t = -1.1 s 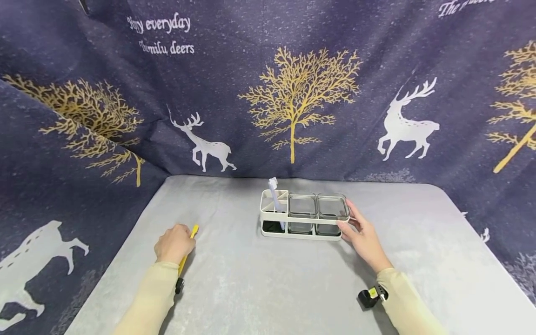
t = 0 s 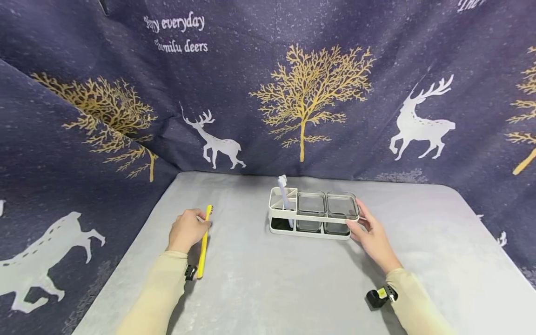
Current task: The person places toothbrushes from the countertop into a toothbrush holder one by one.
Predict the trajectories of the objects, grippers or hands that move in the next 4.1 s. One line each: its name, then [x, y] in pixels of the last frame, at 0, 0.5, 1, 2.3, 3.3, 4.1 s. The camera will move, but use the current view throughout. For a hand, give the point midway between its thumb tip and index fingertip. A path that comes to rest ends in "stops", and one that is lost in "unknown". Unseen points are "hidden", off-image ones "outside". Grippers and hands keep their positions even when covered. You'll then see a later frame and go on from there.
yellow toothbrush: [204, 242] [214, 235] [226, 224] [248, 203] [262, 185] [273, 185]
left hand: [205, 222] [212, 215] [223, 205] [240, 189] [252, 174] [265, 176]

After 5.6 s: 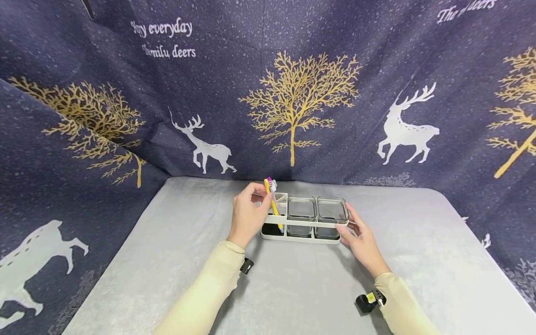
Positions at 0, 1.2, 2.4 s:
left hand: [269, 194] [271, 202] [272, 206]

